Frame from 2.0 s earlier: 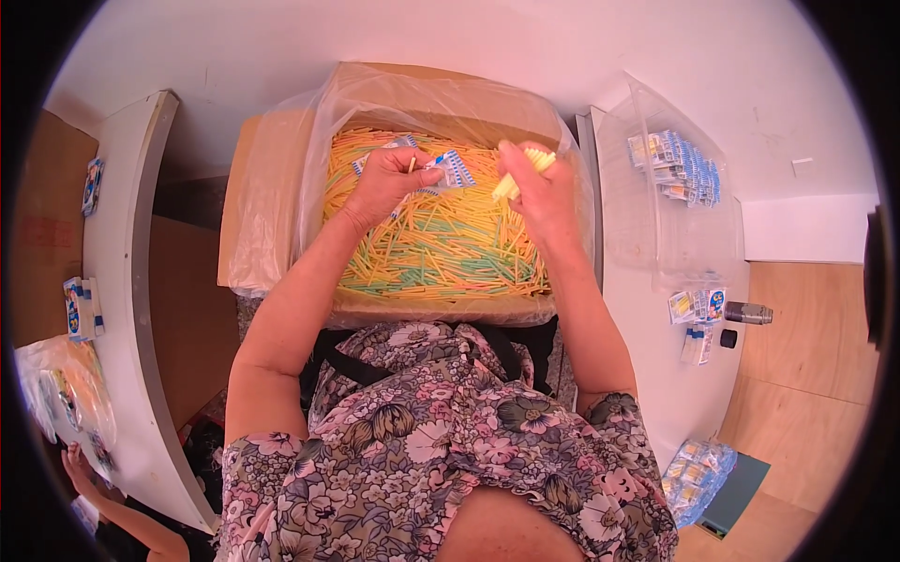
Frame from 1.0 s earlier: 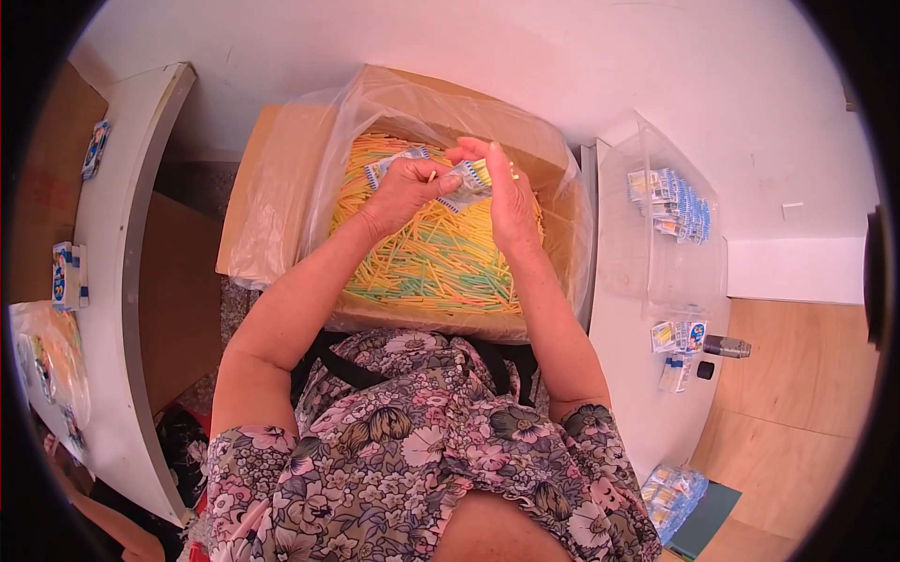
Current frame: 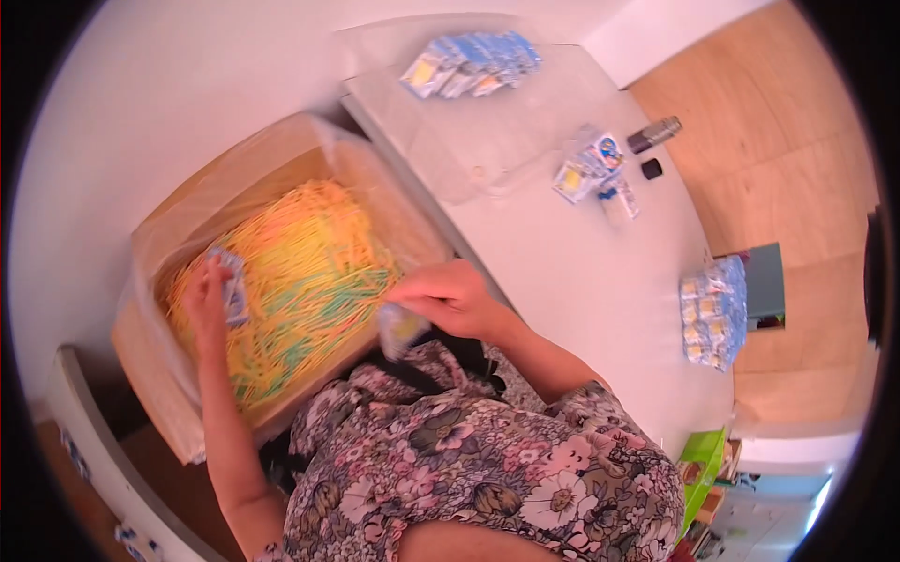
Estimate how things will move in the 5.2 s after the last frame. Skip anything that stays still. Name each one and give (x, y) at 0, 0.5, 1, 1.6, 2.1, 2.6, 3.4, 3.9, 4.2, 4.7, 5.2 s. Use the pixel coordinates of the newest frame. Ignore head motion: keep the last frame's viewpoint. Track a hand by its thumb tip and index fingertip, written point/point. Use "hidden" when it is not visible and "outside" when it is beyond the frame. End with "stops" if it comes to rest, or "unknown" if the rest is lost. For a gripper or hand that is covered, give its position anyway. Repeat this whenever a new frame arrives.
small blue and clear plastic packet: (402, 327) (573, 184) stops
small blue and clear plastic packet: hidden hidden (231, 276) (231, 276) (231, 276) (224, 269) (248, 258) (263, 258) (259, 255) (271, 258) (269, 253)
bunch of yellow sticks: hidden hidden hidden (308, 233) (278, 216) (263, 232) (310, 228) (312, 214) (293, 219) (254, 231) (260, 255)
left hand: (213, 263)/(221, 259) (210, 272)/(201, 259) (208, 265)/(202, 256) (228, 279)/(206, 267) (224, 277)/(214, 275) (212, 273)/(208, 263) (241, 260)/(252, 256) (253, 257)/(264, 256) (252, 266)/(254, 262) (262, 270)/(263, 262) (257, 264)/(263, 258)
right hand: (409, 293)/(398, 284) (606, 181)/(611, 173) (322, 242)/(319, 238) (319, 227)/(317, 222) (265, 216)/(266, 225) (246, 251)/(258, 240) (283, 206)/(297, 226) (292, 190)/(301, 211) (270, 202)/(284, 219) (226, 227)/(246, 239) (245, 244)/(244, 210)

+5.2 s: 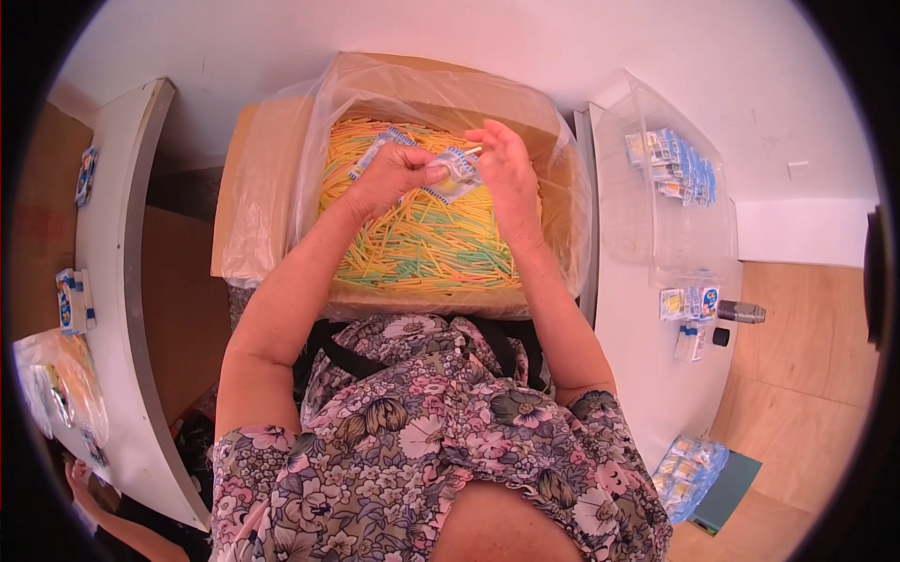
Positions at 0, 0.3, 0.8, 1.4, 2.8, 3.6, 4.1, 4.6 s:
small blue and clear plastic packet: (454, 174) (441, 176) (488, 235) (677, 302) stops
small blue and clear plastic packet: hidden hidden hidden hidden (403, 135) (397, 143) (397, 151) (396, 157)
bunch of yellow-orange sticks: hidden hidden hidden hidden (535, 195) (513, 182) (494, 165) (490, 162)
left hand: (443, 174)/(448, 174) (433, 183)/(437, 182) (409, 176)/(410, 174) (365, 161)/(361, 121) (388, 141)/(382, 134) (383, 143)/(379, 131) (383, 147)/(379, 133) (397, 141)/(385, 129)
right hand: (472, 154)/(479, 128) (437, 187)/(465, 139) (519, 252)/(521, 235) (693, 312)/(707, 311) (536, 207)/(544, 213) (508, 182)/(504, 190) (485, 142)/(483, 149) (486, 127)/(487, 146)

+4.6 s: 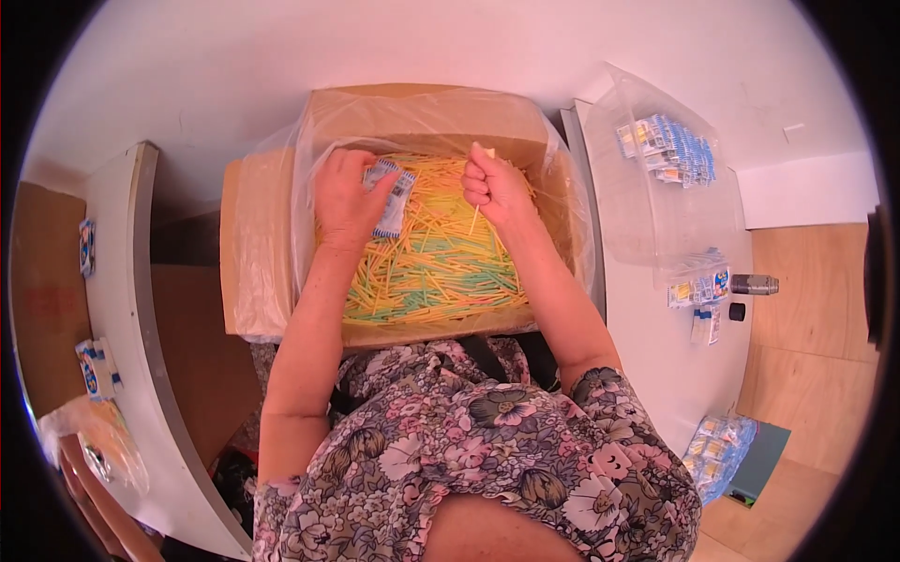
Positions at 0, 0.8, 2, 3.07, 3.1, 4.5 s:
small blue and clear plastic packet: (387, 190) (394, 213) (408, 184) (431, 203) (433, 202) (446, 192)
bunch of yellow-orange sticks: (482, 180) (468, 205) (449, 177) (501, 187) (499, 188) (491, 174)
left hand: (385, 175)/(370, 164) (407, 173)/(402, 169) (395, 186)/(391, 184) (422, 192)/(421, 198) (421, 190)/(421, 196) (430, 198)/(433, 193)
right hand: (473, 145)/(478, 164) (452, 210)/(464, 206) (422, 189)/(431, 188) (486, 166)/(493, 183) (484, 164)/(493, 181) (460, 152)/(474, 172)

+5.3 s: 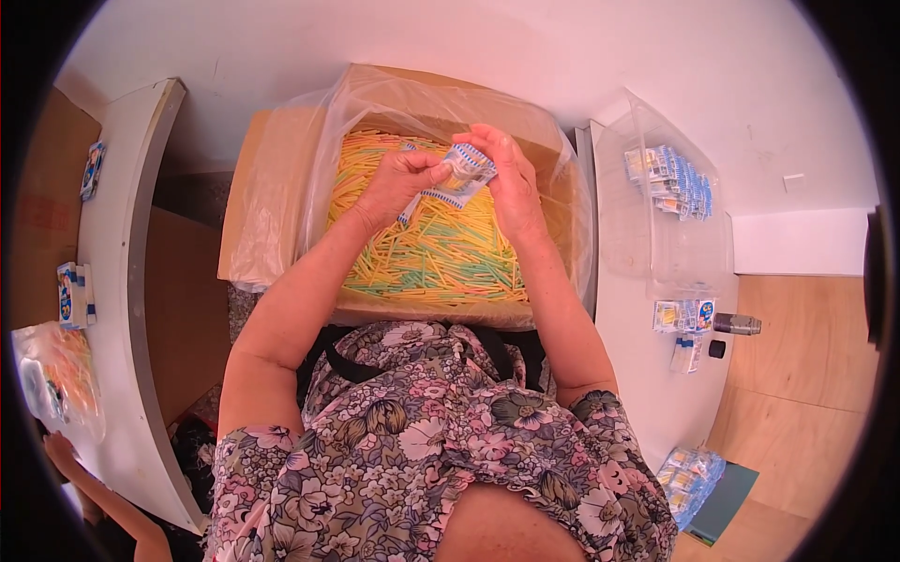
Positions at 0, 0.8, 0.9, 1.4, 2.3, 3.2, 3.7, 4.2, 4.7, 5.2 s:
small blue and clear plastic packet: (461, 174) (675, 314) stops
small blue and clear plastic packet: hidden (379, 176) (387, 175) (396, 144) (412, 136) (413, 139) (419, 142) (449, 212) (459, 225) (458, 227)
left hand: (450, 169)/(454, 172) (375, 177)/(375, 150) (379, 175)/(382, 147) (389, 145)/(388, 141) (405, 135)/(404, 132) (405, 137)/(405, 137) (411, 141)/(410, 141) (446, 205)/(445, 203) (457, 219)/(458, 215) (456, 217)/(460, 212)
right hand: (497, 139)/(472, 131) (685, 322)/(688, 320) (678, 323)/(686, 323) (526, 223)/(529, 219) (486, 228)/(485, 225) (474, 156)/(473, 163) (457, 146)/(458, 153) (483, 137)/(465, 153) (468, 152)/(440, 158) (457, 170)/(460, 164)

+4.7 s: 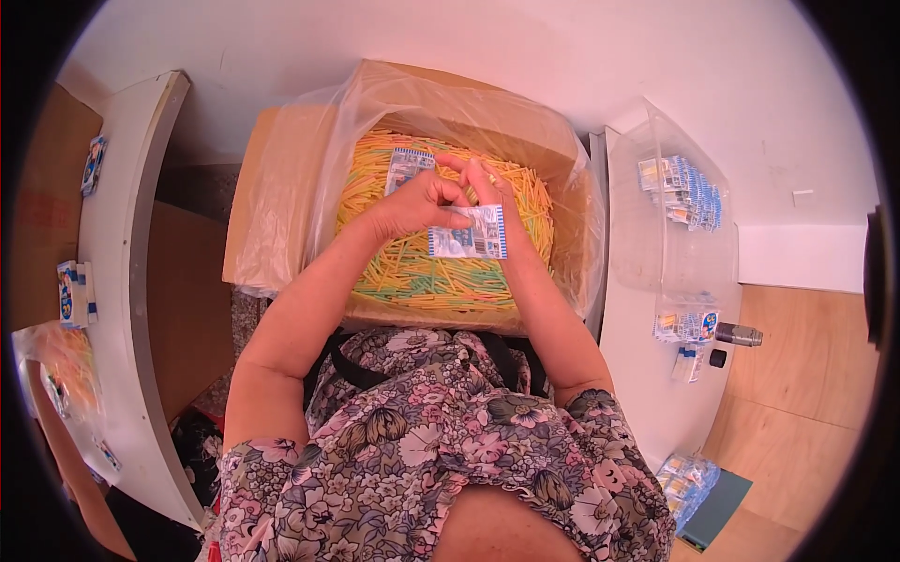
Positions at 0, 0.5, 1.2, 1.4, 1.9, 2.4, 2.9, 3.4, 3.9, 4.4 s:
small blue and clear plastic packet: (468, 232) (466, 233) (470, 191) (468, 191) (472, 195) (478, 192) (481, 202) (479, 191) (560, 318) (660, 336)
bunch of yellow sticks: (488, 183) (481, 185) (518, 272) (529, 251) (507, 233) (538, 226) (525, 191) hidden hidden hidden
left hand: (467, 226)/(468, 222) (465, 223)/(470, 218) (464, 185)/(472, 187) (457, 185)/(461, 188) (465, 190)/(466, 199) (464, 196)/(467, 190) (465, 205)/(470, 199) (465, 194)/(472, 191) (428, 180)/(422, 159) (378, 173)/(380, 137)
right hand: (480, 158)/(450, 163) (468, 176)/(471, 169) (504, 257)/(513, 262) (515, 228)/(520, 239) (489, 211)/(493, 216) (522, 198)/(527, 213) (516, 162)/(523, 180) (507, 164)/(510, 166) (582, 316)/(587, 301) (674, 338)/(678, 334)

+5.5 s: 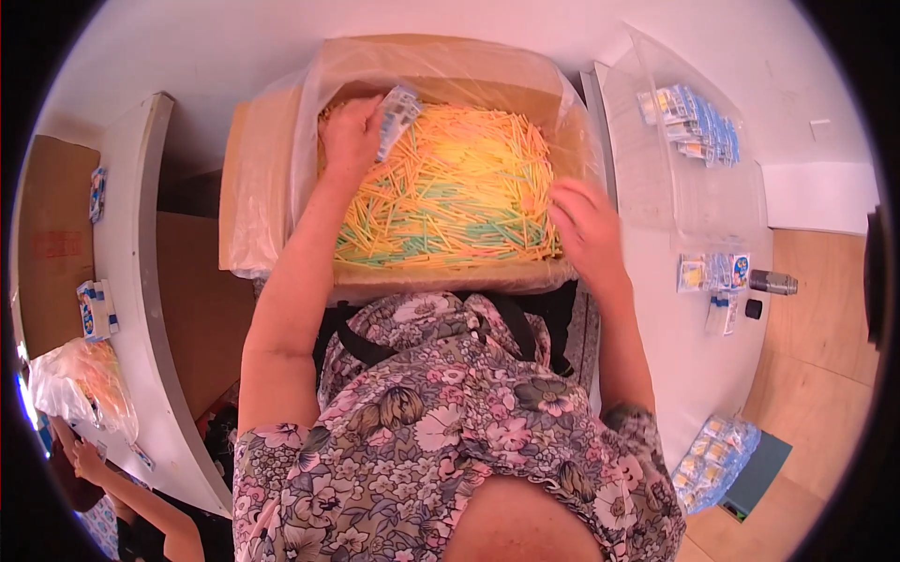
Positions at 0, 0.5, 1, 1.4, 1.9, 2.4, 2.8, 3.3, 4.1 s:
small blue and clear plastic packet: (397, 115) (402, 98) (408, 100) (408, 97) (409, 100) (465, 180) (468, 184) (458, 171) (456, 180)
bunch of green and yellow sticks: hidden hidden (485, 219) (495, 161) (477, 123) (471, 131) (474, 135) (458, 135) (461, 147)
left hand: (385, 114)/(386, 102) (397, 100)/(395, 99) (403, 104)/(400, 104) (397, 103)/(397, 103) (396, 98)/(410, 101) (460, 169)/(470, 172) (465, 176)/(476, 176) (454, 168)/(461, 171) (453, 173)/(455, 178)
right hand: (560, 212)/(559, 198) (491, 214)/(492, 208) (506, 217)/(505, 212) (493, 182)/(496, 184) (464, 105)/(460, 112) (461, 125)/(440, 127) (457, 138)/(454, 130) (475, 135)/(467, 128) (510, 231)/(512, 224)

